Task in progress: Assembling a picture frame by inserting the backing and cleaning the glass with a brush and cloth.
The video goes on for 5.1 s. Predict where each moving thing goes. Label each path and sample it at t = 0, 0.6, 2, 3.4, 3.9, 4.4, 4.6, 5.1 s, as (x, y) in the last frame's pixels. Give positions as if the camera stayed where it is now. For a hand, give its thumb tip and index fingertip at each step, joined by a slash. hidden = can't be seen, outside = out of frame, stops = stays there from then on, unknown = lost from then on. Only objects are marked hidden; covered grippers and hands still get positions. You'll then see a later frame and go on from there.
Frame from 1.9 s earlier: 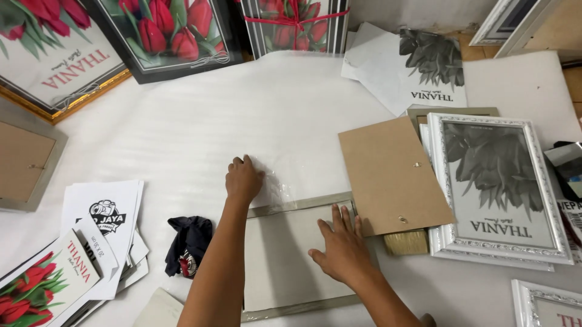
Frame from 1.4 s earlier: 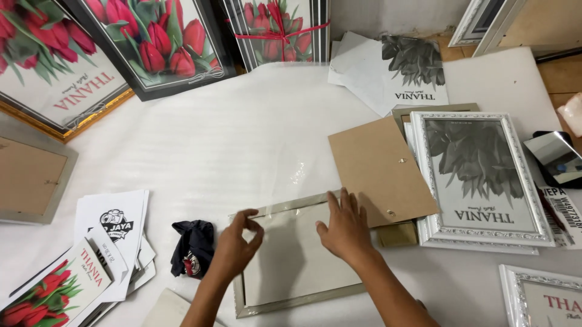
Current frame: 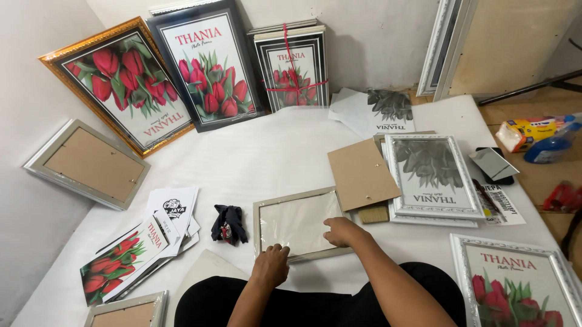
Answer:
brown backing board: (363, 174) (363, 174) (363, 174) (363, 174) (363, 174) (369, 174) (367, 170) (287, 158)
left hand: (281, 264)/(282, 256) (290, 266)/(290, 251) (294, 239)/(287, 210) (295, 263)/(286, 216) (299, 258)/(288, 219) (311, 246)/(295, 215) (311, 234)/(297, 207) (286, 199)/(291, 194)
right hand: (327, 235)/(327, 224) (337, 255)/(335, 231) (323, 233)/(320, 226) (316, 251)/(313, 223) (323, 216)/(339, 200) (371, 195)/(371, 199) (374, 188)/(371, 189) (311, 195)/(310, 200)

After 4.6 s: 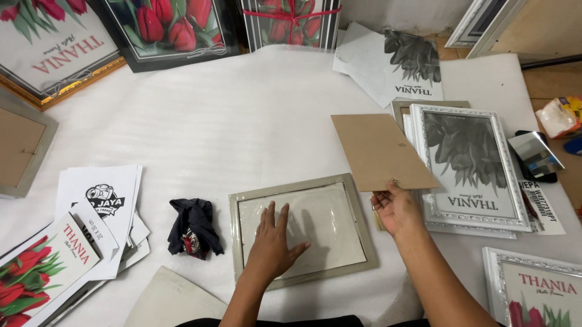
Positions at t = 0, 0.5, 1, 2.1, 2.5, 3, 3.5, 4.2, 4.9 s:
brown backing board: (382, 153) (277, 140) (262, 149) (398, 152) (393, 148) (362, 161) (288, 214) (288, 217) (289, 222)
left hand: (307, 245)/(286, 205) (278, 215)/(284, 202) (240, 209)/(244, 203) (318, 272)/(305, 229) (302, 269)/(309, 239) (307, 266)/(305, 245) (310, 264)/(304, 247) (309, 266)/(308, 252) (312, 271)/(313, 256)
right hand: (392, 182)/(386, 181) (316, 207)/(312, 210) (373, 167)/(416, 131) (455, 152)/(468, 159) (449, 144)/(461, 157) (407, 154)/(421, 160) (315, 194)/(328, 192) (322, 201)/(312, 185) (316, 210)/(301, 181)

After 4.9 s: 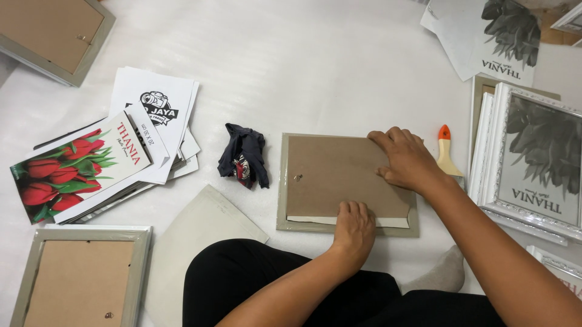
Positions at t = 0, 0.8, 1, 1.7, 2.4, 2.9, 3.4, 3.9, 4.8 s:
brown backing board: (346, 177) (346, 183) (346, 183) (357, 188) stops
left hand: (359, 230)/(361, 217) (363, 221)/(360, 202) (362, 222)/(359, 202) (295, 187)/(291, 182) (281, 185)/(277, 184) (282, 184)/(280, 181) (282, 187)/(279, 180) (287, 185)/(284, 186) (323, 229)/(316, 201)
right hand: (381, 172)/(372, 138) (371, 177)/(365, 147) (368, 180)/(361, 150) (417, 208)/(414, 190) (411, 213)/(412, 195) (409, 210)/(411, 196) (412, 211)/(412, 198) (409, 199)/(410, 189) (397, 231)/(397, 225)

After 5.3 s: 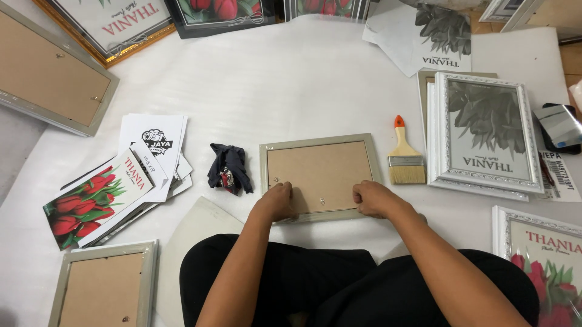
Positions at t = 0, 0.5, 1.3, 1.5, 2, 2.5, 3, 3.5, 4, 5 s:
left hand: (298, 217)/(289, 198) (309, 213)/(291, 194) (284, 211)/(280, 204) (282, 212)/(279, 204) (292, 207)/(277, 201) (294, 181)/(285, 155) (303, 173)/(290, 151) (304, 174)/(290, 152) (276, 159)/(266, 153) (271, 185)/(260, 187)
right hand: (360, 210)/(361, 205) (359, 209)/(360, 204) (360, 208)/(361, 204) (364, 205)/(361, 205) (360, 206)/(358, 206) (354, 190)/(357, 143) (357, 193)/(349, 144) (357, 191)/(350, 147) (363, 187)/(368, 170) (384, 171)/(402, 166)

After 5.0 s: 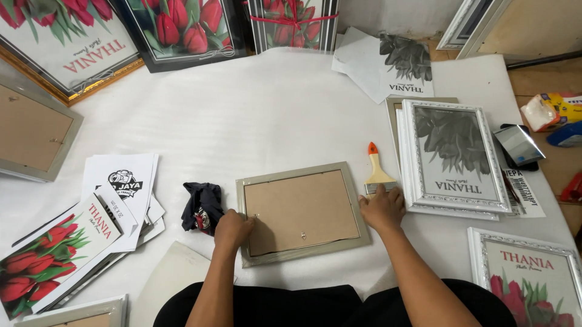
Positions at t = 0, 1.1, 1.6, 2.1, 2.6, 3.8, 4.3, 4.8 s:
paintbrush with orange-tipped handle: (378, 176) (270, 245) (340, 211) (340, 233) (323, 150) (327, 188) (265, 246) (345, 225)
left hand: (249, 219)/(237, 222) (252, 226)/(239, 220) (252, 223)/(242, 218) (255, 228)/(230, 206) (255, 240)/(228, 196) (251, 240)/(225, 196) (252, 244)/(228, 197) (254, 240)/(227, 196)
right hand: (362, 196)/(379, 189) (277, 253)/(274, 234) (349, 217)/(350, 200) (351, 235)/(349, 219) (327, 157)/(328, 148) (335, 193)/(339, 185) (279, 252)/(275, 235) (358, 231)/(355, 217)

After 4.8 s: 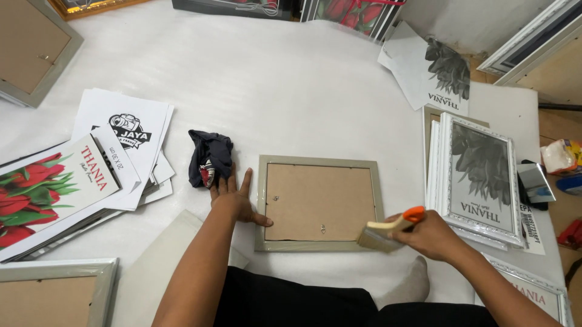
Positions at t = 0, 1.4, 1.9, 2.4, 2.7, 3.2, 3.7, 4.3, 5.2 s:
grey-beige picture frame: (321, 203) (321, 203) (321, 203) (321, 203) (321, 203) (321, 203) (321, 203) (326, 200) (341, 187)
brown backing board: (320, 202) (320, 202) (320, 202) (320, 202) (320, 202) (320, 202) (320, 202) (325, 199) (340, 184)
paintbrush with orange-tipped handle: (387, 229) (415, 158) (431, 195) (429, 208) (487, 179) (486, 159) (494, 222) (527, 246) (527, 246)
left hand: (274, 223)/(249, 169) (276, 222)/(251, 170) (276, 224)/(250, 169) (276, 224)/(251, 169) (275, 222)/(249, 168) (278, 222)/(250, 167) (275, 220)/(251, 165) (278, 206)/(260, 198) (285, 178)/(265, 170)
right hand: (393, 237)/(389, 222) (418, 165)/(428, 166) (400, 208)/(401, 197) (349, 238)/(343, 222) (394, 206)/(403, 205) (419, 178)/(424, 179) (402, 208)/(401, 189) (383, 203)/(385, 198) (402, 186)/(398, 179)

